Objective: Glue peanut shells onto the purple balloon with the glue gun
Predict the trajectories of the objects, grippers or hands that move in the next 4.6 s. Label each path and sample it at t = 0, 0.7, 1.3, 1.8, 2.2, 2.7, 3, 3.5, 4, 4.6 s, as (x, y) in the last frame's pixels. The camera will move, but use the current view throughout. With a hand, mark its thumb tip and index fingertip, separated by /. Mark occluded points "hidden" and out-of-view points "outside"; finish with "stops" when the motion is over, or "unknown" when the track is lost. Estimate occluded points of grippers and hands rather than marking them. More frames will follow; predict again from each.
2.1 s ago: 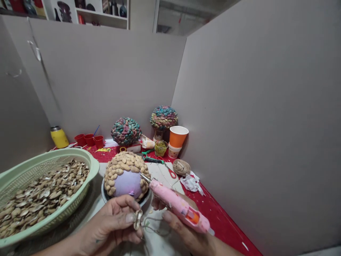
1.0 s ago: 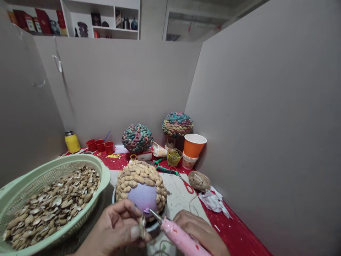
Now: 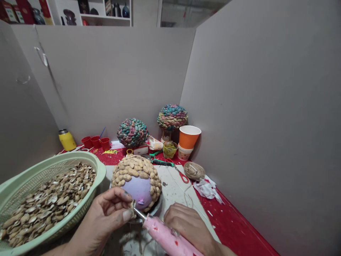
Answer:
pink hot glue gun: (172, 242) (188, 231) (175, 239) (171, 238) (172, 238) (172, 237) stops
peanut shell: (133, 209) (144, 231) (134, 206) (134, 206) (134, 207) (135, 208) (135, 208) (134, 207) (134, 207) (132, 204)
left hand: (132, 211)/(129, 203) (142, 234)/(137, 236) (132, 207)/(125, 203) (133, 209)/(126, 204) (133, 210)/(126, 204) (133, 211)/(126, 205) (133, 211)/(126, 204) (132, 211)/(126, 203) (132, 208)/(126, 201) (130, 206)/(125, 198)
right hand: (176, 249)/(170, 241) (171, 237)/(172, 230) outside/(170, 241) (168, 255)/(171, 243) (163, 248)/(172, 244) (164, 245)/(175, 246) (160, 241)/(176, 243) (161, 234)/(166, 234) (162, 232)/(168, 237) (161, 232)/(168, 239)

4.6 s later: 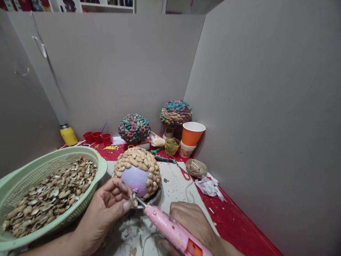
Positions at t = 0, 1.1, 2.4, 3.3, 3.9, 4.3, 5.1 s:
pink hot glue gun: (174, 231) (174, 232) (172, 236) (173, 235) (172, 237) (173, 236) (185, 197)
peanut shell: (133, 200) (132, 197) (132, 196) (135, 201) (133, 197) (131, 196) (97, 184)
left hand: (131, 202)/(126, 194) (129, 197)/(123, 190) (129, 198)/(123, 191) (133, 204)/(127, 196) (130, 198)/(124, 192) (128, 197)/(122, 189) (90, 189)/(82, 175)
right hand: (162, 228)/(169, 235) (161, 232)/(177, 240) (160, 240)/(176, 242) (159, 237)/(177, 242) (159, 237)/(178, 244) (160, 239)/(177, 241) (188, 203)/(190, 199)

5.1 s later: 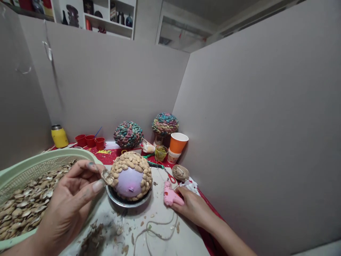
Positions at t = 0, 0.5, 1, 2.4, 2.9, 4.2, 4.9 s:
pink hot glue gun: (173, 198) (166, 200) stops
peanut shell: (108, 178) (99, 172) (106, 171) hidden hidden hidden hidden
left hand: (104, 182)/(95, 171) (97, 177)/(89, 166) (106, 173)/(101, 170) (126, 180)/(132, 178) (125, 179)/(133, 176) (120, 170)/(125, 160) (123, 173)/(129, 162)
right hand: (174, 202)/(177, 199) (153, 173)/(154, 156) (132, 170)/(134, 152) (136, 170)/(135, 154) (136, 170)/(135, 154) (138, 168)/(136, 154) (136, 176)/(130, 175)

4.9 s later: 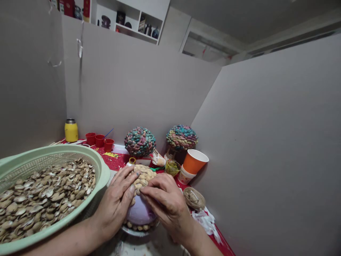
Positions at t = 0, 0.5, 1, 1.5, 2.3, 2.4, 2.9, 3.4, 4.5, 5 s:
left hand: (131, 186)/(139, 173) (132, 186)/(139, 173) (132, 188)/(138, 173) (136, 193)/(138, 175) (135, 191)/(139, 175) (135, 191)/(138, 174) (135, 191)/(138, 174) (134, 190)/(139, 174) (134, 191)/(138, 173) (124, 185)/(120, 169)
right hand: (148, 194)/(142, 192) (147, 194)/(139, 194) (150, 192)/(147, 190) (147, 192)/(147, 167) (145, 190)/(145, 170) (146, 190)/(144, 170) (145, 189)/(144, 169) (146, 189)/(144, 169) (147, 184)/(145, 169) (157, 170)/(151, 165)

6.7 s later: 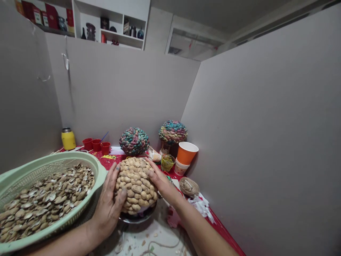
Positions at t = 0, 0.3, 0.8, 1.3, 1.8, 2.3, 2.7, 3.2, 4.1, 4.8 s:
purple balloon covered with peanut shells: (136, 186) (136, 183) (136, 176) (155, 159) (149, 161) (144, 164) (150, 161) (151, 163) (144, 166) (143, 160)
left hand: (121, 189)/(118, 167) (123, 185)/(118, 162) (113, 178)/(110, 155) (125, 176)/(123, 165) (135, 191)/(121, 163) (136, 187)/(121, 164) (135, 189)/(123, 168) (133, 191)/(121, 170) (135, 187)/(121, 165) (141, 187)/(128, 162)
right hand: (148, 171)/(143, 159) (151, 172)/(147, 155) (158, 161)/(148, 156) (173, 157)/(158, 152) (171, 160)/(159, 154) (167, 161)/(156, 155) (170, 161)/(159, 154) (169, 165)/(159, 157) (167, 165)/(162, 156) (169, 167)/(176, 147)

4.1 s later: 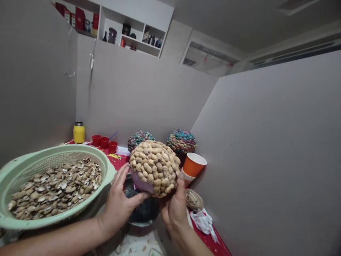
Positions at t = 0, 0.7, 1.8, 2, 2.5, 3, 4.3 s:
purple balloon covered with peanut shells: (155, 169) (157, 163) (168, 156) (161, 158) (161, 158) (179, 155) (142, 186)
left hand: (144, 189)/(132, 165) (153, 189)/(140, 162) (160, 174)/(159, 172) (158, 180)/(155, 177) (152, 207)/(147, 191) (120, 178)/(106, 148) unknown
right hand: (179, 172)/(173, 162) (186, 174)/(191, 155) (195, 159)/(187, 148) (185, 159)/(175, 152) (183, 162)/(164, 157) (200, 165)/(173, 155) (159, 170)/(154, 168)

